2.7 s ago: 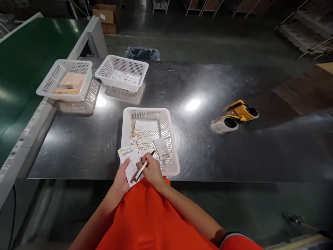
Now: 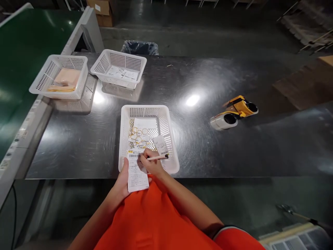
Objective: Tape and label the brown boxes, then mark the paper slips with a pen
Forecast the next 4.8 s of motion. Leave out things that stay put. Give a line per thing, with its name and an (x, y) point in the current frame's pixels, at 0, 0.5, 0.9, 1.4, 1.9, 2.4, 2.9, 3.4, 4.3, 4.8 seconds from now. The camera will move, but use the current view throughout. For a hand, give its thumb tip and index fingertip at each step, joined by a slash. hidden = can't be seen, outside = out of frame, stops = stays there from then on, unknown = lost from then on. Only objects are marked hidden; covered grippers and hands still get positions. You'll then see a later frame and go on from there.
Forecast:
black and white pen: (155, 158) (155, 159) (156, 148) (164, 133) (139, 174) (158, 162) (148, 167) stops
stack of paper slips: (137, 172) (137, 171) (129, 171) (127, 168) (127, 160) (131, 164) stops
white paper slip: (137, 172) (137, 171) (129, 171) (127, 168) hidden hidden hidden hidden hidden hidden
white paper slip: (161, 144) (161, 144) (160, 142) (157, 137) (130, 158) (131, 164) stops
left hand: (128, 157)/(140, 156) (128, 156)/(142, 157) (129, 161)/(134, 161) (127, 161)/(132, 159) (129, 153)/(135, 150) (120, 153)/(136, 150) (124, 154)/(138, 152) stops
right hand: (142, 154)/(148, 160) (142, 154)/(149, 160) (159, 143)/(156, 140) (164, 132)/(162, 132) (136, 167)/(140, 168) (144, 155)/(141, 158) (132, 165)/(142, 171) stops

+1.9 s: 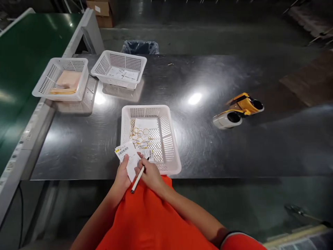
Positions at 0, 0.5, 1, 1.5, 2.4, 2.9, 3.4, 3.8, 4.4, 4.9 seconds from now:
black and white pen: (140, 175) (158, 164) (149, 168) (149, 167) (149, 165) (148, 166) (152, 156) (154, 151) (143, 159) (152, 159)
stack of paper slips: (128, 161) (132, 165) (132, 167) (132, 167) (132, 167) (132, 168) (122, 167) (124, 168) (135, 172) (136, 169)
white paper slip: (131, 159) (132, 165) (131, 167) (132, 167) (132, 167) (132, 168) (122, 166) (124, 168) hidden hidden
white paper slip: (145, 154) (145, 154) (145, 154) (145, 154) (145, 154) (145, 154) (145, 154) (139, 151) (132, 171) hidden
left hand: (130, 155)/(136, 151) (121, 154)/(137, 151) (125, 155)/(139, 153) (126, 156)/(139, 153) (126, 156)/(139, 153) (126, 156)/(139, 153) (114, 157)/(128, 155) (115, 159)/(129, 158) (127, 154)/(145, 157) (129, 154)/(146, 160)
right hand: (137, 168)/(141, 170) (143, 157)/(141, 159) (133, 166)/(142, 172) stops

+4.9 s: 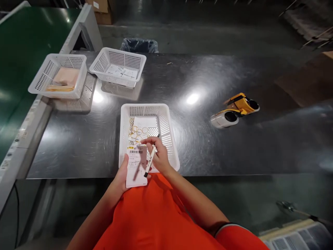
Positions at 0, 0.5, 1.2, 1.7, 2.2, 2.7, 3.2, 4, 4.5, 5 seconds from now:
black and white pen: (151, 156) (146, 154) (153, 159) (146, 167) (145, 165) (145, 164) (145, 164) (158, 158) (147, 141) (151, 140)
stack of paper slips: (136, 167) (135, 168) (135, 168) (133, 166) (133, 166) (133, 166) (133, 166) (133, 165) (125, 166) (125, 165)
white paper slip: hidden hidden (123, 167) (126, 168) (126, 168) (126, 165) (124, 165) (125, 159) (122, 156) (123, 158)
left hand: (129, 152)/(145, 158) (127, 154)/(140, 154) (130, 154)/(143, 155) (126, 154)/(139, 153) (126, 154)/(139, 153) (126, 154)/(138, 152) (127, 154)/(140, 152) (123, 154)/(137, 152) (115, 157)/(129, 156) (116, 156)/(129, 155)
right hand: (146, 145)/(144, 143) (141, 149)/(149, 147) (145, 148)/(143, 146) (130, 166)/(140, 172) (131, 164)/(141, 171) (131, 164)/(142, 170) (131, 164)/(142, 169) (144, 151)/(145, 156) (145, 142)/(149, 138) (153, 141)/(153, 139)

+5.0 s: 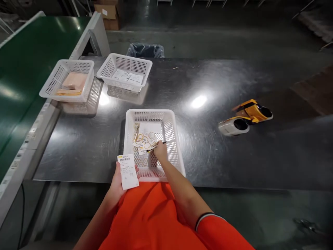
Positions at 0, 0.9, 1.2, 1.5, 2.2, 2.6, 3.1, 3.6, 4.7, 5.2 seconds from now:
black and white pen: (156, 147) (164, 145) (151, 149) (144, 155) (163, 163) (150, 161) (157, 158) (153, 165) stops
stack of paper slips: (128, 172) (127, 159) (130, 168) (138, 174) (137, 172) (137, 176) (138, 178) (138, 181) stops
white paper slip: (145, 146) (152, 153) (144, 162) (140, 170) (137, 172) (137, 176) (138, 178) (138, 181) stops
left hand: (120, 162)/(133, 162) (132, 157)/(133, 154) (131, 153)/(143, 152) (131, 155)/(146, 158) (131, 157)/(144, 158) (131, 160)/(145, 164) (131, 161)/(146, 165) (132, 163)/(151, 171) stops
right hand: (158, 148)/(158, 145) (162, 143)/(162, 143) (150, 146)/(151, 146) (145, 153)/(144, 154) (150, 152)/(147, 155) (143, 150)/(140, 148) (142, 160)/(146, 165) (141, 162)/(151, 170) stops

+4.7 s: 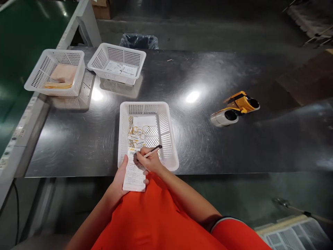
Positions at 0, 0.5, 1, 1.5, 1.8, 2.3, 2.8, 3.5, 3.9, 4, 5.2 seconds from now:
black and white pen: (150, 153) (148, 154) (148, 154) (138, 133) (139, 134) (161, 140) (145, 148) (154, 157) (144, 164) (143, 165) (142, 161)
stack of paper slips: (135, 172) (135, 172) (135, 171) (124, 163) (124, 162) (125, 160) (132, 168) stops
white paper slip: (135, 172) (135, 172) (135, 171) (124, 163) (124, 162) (125, 160) hidden hidden hidden hidden hidden
white paper slip: hidden hidden hidden hidden (134, 126) (148, 135) (134, 162) (132, 165) stops
left hand: (129, 155)/(146, 159) (129, 155)/(146, 160) (129, 155)/(146, 160) (118, 153)/(133, 156) (117, 152)/(132, 155) (120, 149)/(133, 150) (128, 149)/(143, 153) (128, 152)/(137, 154) (128, 155)/(140, 154) stops
right hand: (137, 154)/(146, 160) (137, 155)/(146, 160) (137, 153)/(147, 159) (137, 134)/(138, 130) (142, 134)/(139, 132) (154, 137)/(156, 137) (139, 148)/(141, 148) (143, 156)/(131, 155) (128, 165)/(140, 169) (128, 166)/(140, 171) (131, 163)/(141, 167)

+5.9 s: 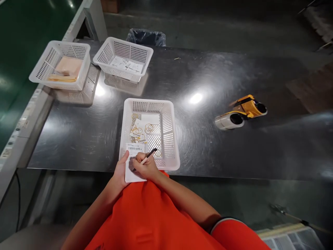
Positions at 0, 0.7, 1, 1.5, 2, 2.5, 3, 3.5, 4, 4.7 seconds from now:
black and white pen: (145, 159) (147, 138) (135, 135) (159, 138) (154, 143) (143, 150) (146, 164) stops
stack of paper slips: (135, 163) (126, 161) (127, 161) (127, 161) (131, 161) (135, 167) (135, 165) stops
white paper slip: (135, 163) (126, 161) (127, 161) (127, 161) hidden hidden hidden hidden hidden hidden
white paper slip: hidden (137, 129) (137, 125) (145, 136) (141, 159) (136, 165) stops
left hand: (132, 151)/(142, 150) (122, 152)/(133, 152) (123, 151)/(135, 151) (123, 151)/(133, 152) (130, 148)/(141, 149) (130, 149)/(143, 154) (129, 150)/(142, 149) stops
right hand: (133, 161)/(144, 164) (143, 137)/(142, 133) (134, 138)/(133, 128) (154, 135)/(151, 135) (144, 145)/(152, 143) (138, 148)/(136, 147) (128, 165)/(141, 170) (130, 163)/(142, 168) stops

